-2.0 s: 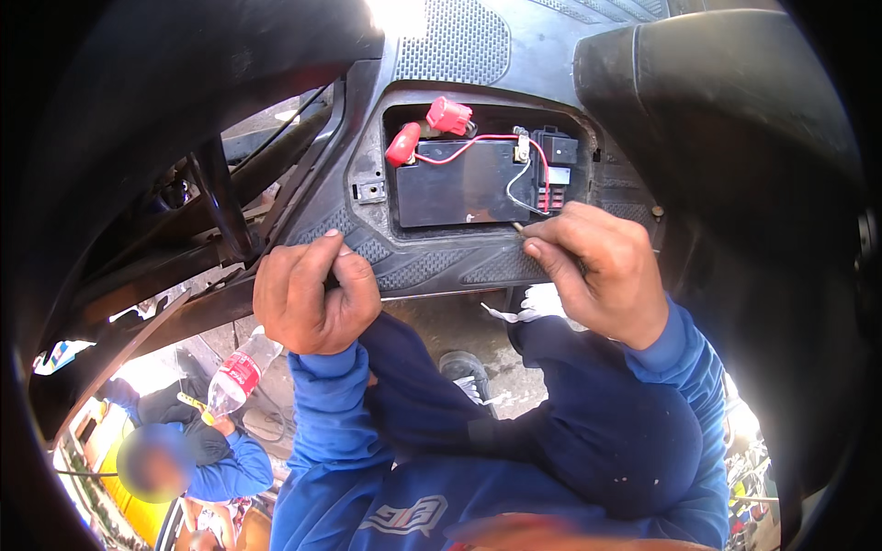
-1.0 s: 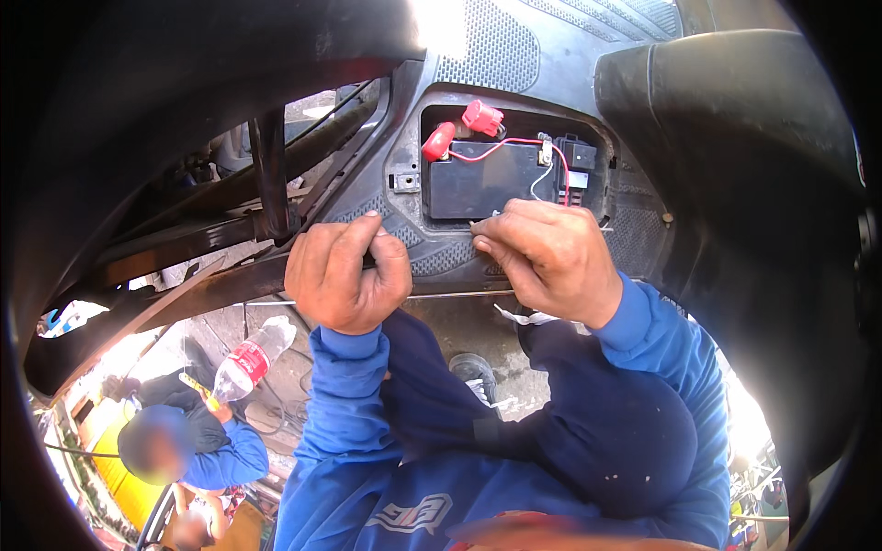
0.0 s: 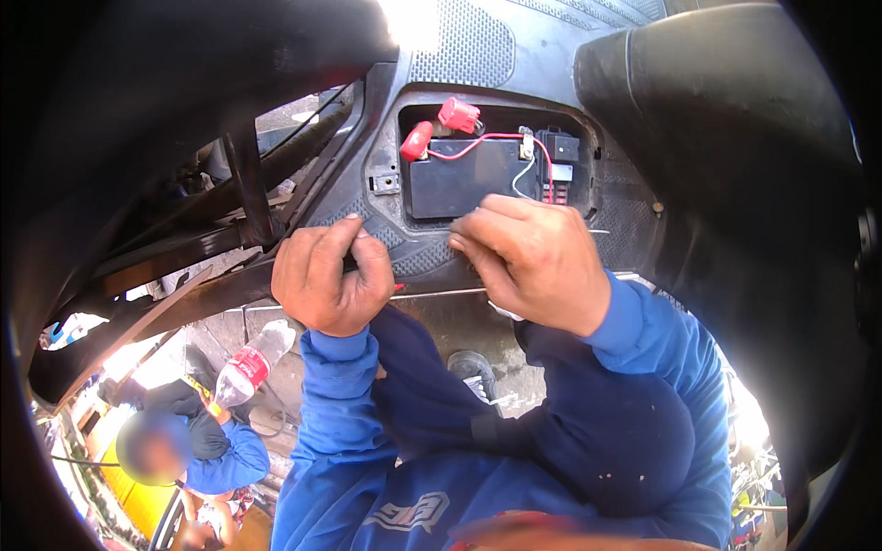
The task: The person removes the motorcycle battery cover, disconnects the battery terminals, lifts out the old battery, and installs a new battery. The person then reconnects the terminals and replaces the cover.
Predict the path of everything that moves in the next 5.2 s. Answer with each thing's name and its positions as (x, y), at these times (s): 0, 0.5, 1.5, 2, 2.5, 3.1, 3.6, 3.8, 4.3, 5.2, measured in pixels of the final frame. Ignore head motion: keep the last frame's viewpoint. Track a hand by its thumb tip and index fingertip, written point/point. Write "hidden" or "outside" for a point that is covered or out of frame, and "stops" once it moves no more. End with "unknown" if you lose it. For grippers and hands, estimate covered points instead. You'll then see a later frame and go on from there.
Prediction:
thin wooden stick: (453, 229) (450, 225) (557, 229) (494, 233) (579, 252) (633, 241) (551, 141) (557, 142) (584, 154) (586, 162)
left hand: (352, 235)/(356, 217) (367, 230)/(369, 214) (378, 246)/(386, 227) (377, 257)/(388, 241) (380, 265)/(387, 247) (388, 255)/(398, 240) (398, 241)/(405, 229) (399, 245)/(407, 233) (394, 246)/(403, 234) (379, 221)/(386, 210)
right hand: (461, 244)/(473, 240) (468, 243)/(473, 236) (563, 250)/(567, 248) (502, 254)/(504, 250) (584, 271)/(584, 262) (649, 260)/(657, 241) (556, 136)/(563, 137) (571, 144)/(580, 142) (596, 156)/(600, 157) (590, 160)/(593, 162)

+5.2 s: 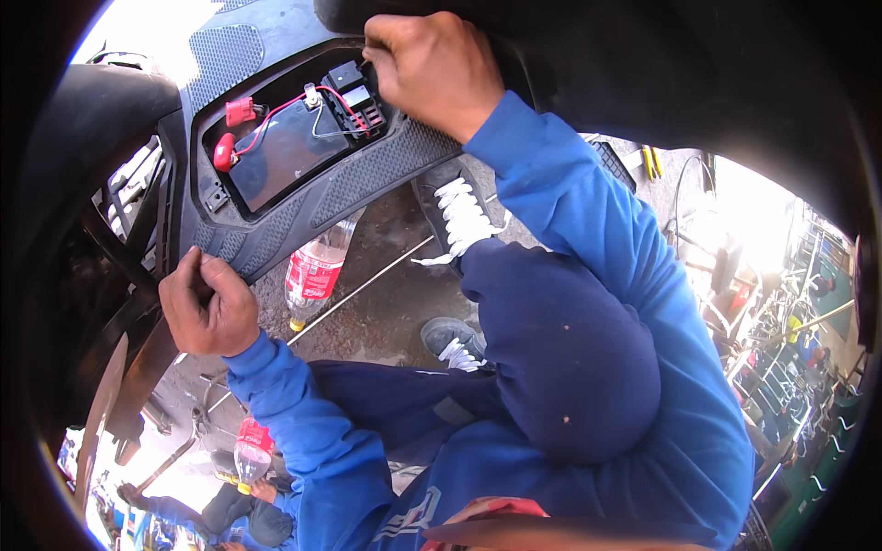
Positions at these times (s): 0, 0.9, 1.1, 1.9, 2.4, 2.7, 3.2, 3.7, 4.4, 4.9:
thin wooden stick: (365, 62) (383, 103) (378, 93) (385, 139) (378, 147) (358, 170) hidden hidden hidden hidden
left hand: (197, 257)/(193, 243) (206, 266)/(201, 251) (208, 267)/(203, 252) (220, 279)/(209, 262) (226, 277)/(212, 260) (225, 272)/(210, 255) (225, 268)/(212, 250) (228, 266)/(214, 249) (225, 267)/(214, 248) (212, 230)/(202, 223)
right hand: (368, 57)/(374, 57) (384, 91)/(394, 90) (391, 92)/(401, 91) (402, 145)/(404, 140) (394, 155)/(401, 149) (370, 170)/(375, 162) (351, 180)/(374, 168) (343, 172)/(371, 167) (301, 188)/(332, 186) (259, 176)/(276, 165)

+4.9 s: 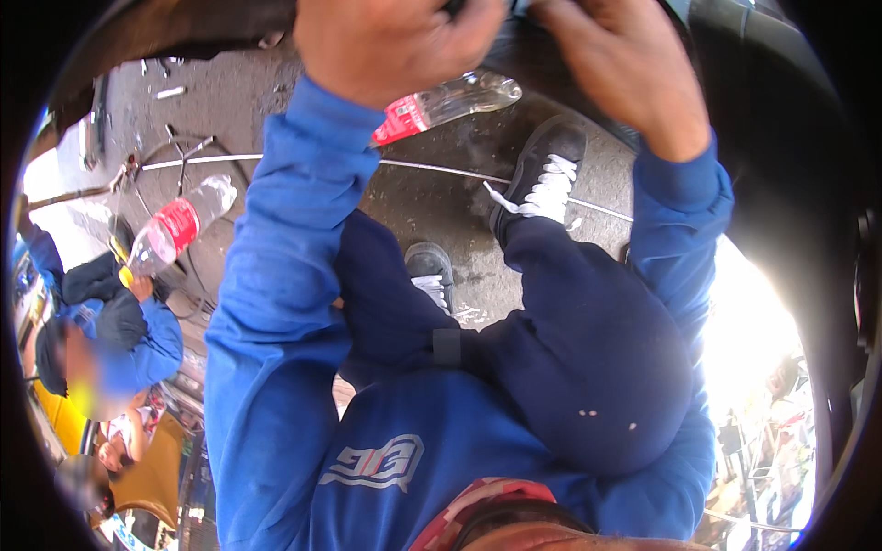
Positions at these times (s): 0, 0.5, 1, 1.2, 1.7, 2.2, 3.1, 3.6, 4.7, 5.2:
thin wooden stick: hidden hidden hidden hidden hidden hidden (628, 90) (585, 63) (616, 85) hidden
left hand: outside outside outside outside outside outside (268, 18)/(293, 3) (264, 9)/outside stops
right hand: (556, 6)/(555, 15) (564, 9)/(569, 10) (564, 19)/(571, 28) (556, 20)/(563, 39) (560, 42)/(574, 69) (582, 76)/(600, 97) (637, 99)/(654, 122) (600, 75)/(617, 96) (620, 97)/(638, 123) (575, 67)/(598, 93)

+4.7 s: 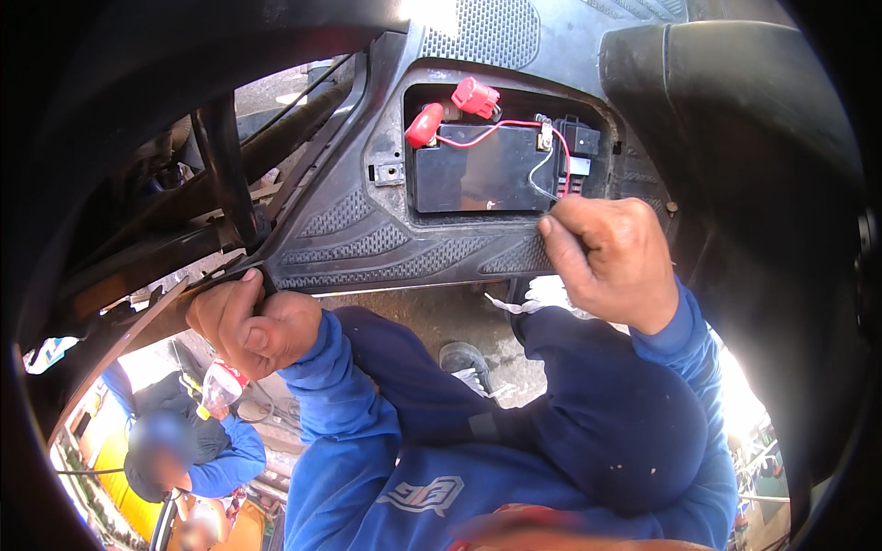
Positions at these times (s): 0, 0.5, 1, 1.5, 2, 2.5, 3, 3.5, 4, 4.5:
thin wooden stick: (546, 212) hidden hidden hidden (473, 230) (432, 117) hidden hidden hidden (415, 173)
left hand: (241, 335)/(245, 267) (237, 337)/(246, 270) (244, 340)/(251, 267) (247, 351)/(251, 273) (246, 334)/(253, 266) (292, 261)/(285, 243) (289, 252)/(280, 234) (291, 257)/(282, 240) (288, 256)/(277, 237) (277, 274)/(276, 245)
right hand: (551, 227)/(577, 243) (494, 225)/(525, 240) (456, 222)/(479, 232) (445, 225)/(476, 236) (503, 243)/(508, 242) (473, 116)/(467, 94) (408, 139)/(435, 138) (421, 184)/(435, 177) (421, 166)/(432, 162) (425, 192)/(437, 186)

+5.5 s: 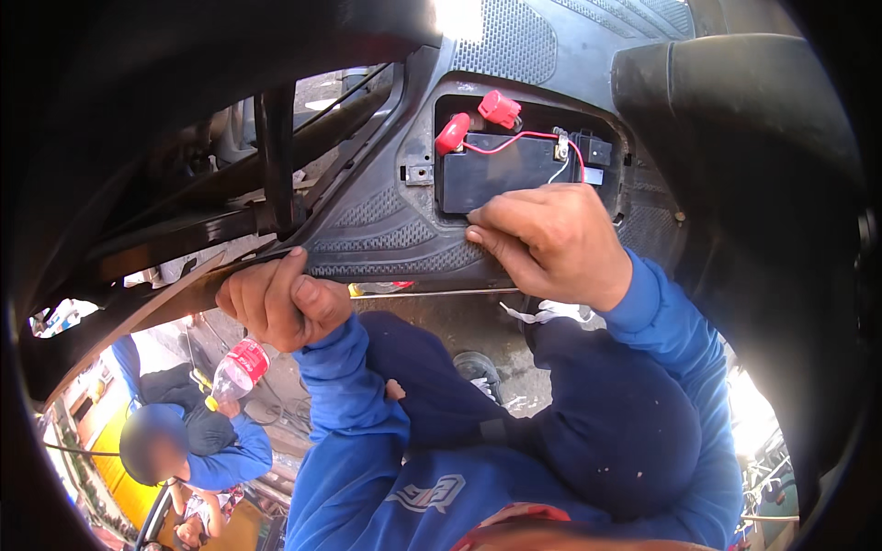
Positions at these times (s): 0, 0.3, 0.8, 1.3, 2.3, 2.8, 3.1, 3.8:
thin wooden stick: (467, 222) (473, 222) (506, 229) (512, 222) (473, 227) (466, 228) (525, 223) hidden
left hand: (295, 277)/(298, 247) (296, 275)/(298, 244) (296, 276)/(298, 247) (290, 287)/(295, 252) (295, 290)/(295, 250) (296, 289)/(295, 252) (299, 293)/(296, 251) (327, 238)/(321, 229)
right hand: (476, 239)/(491, 231) (486, 249)/(487, 230) (525, 246)/(530, 232) (522, 245)/(539, 238) (493, 245)/(511, 244) (481, 242)/(497, 240) (539, 242)/(547, 236) (491, 209)/(519, 206)

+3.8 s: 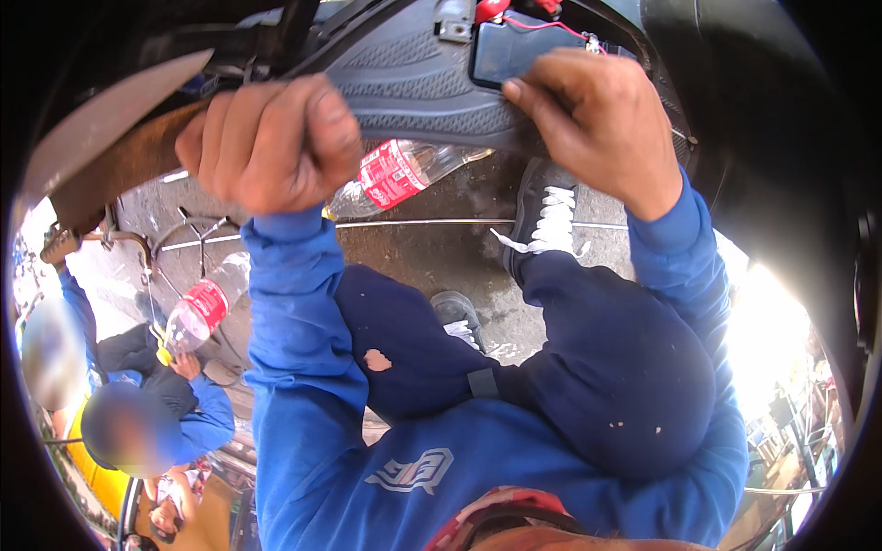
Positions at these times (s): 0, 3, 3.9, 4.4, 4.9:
thin wooden stick: hidden hidden (627, 42) (596, 21) (632, 50)
red plastic wire connector: (546, 6) (546, 6) (546, 6) outside (508, 22)
left hand: (335, 82)/(324, 81) (364, 7)/(356, 15) (330, 97)/(326, 97) (491, 38)/outside (487, 48)/(499, 22)
right hand: (517, 93)/(545, 96) (532, 24)/(532, 25) (649, 55)/(651, 53) (612, 32)/(618, 23) (634, 56)/(640, 53)

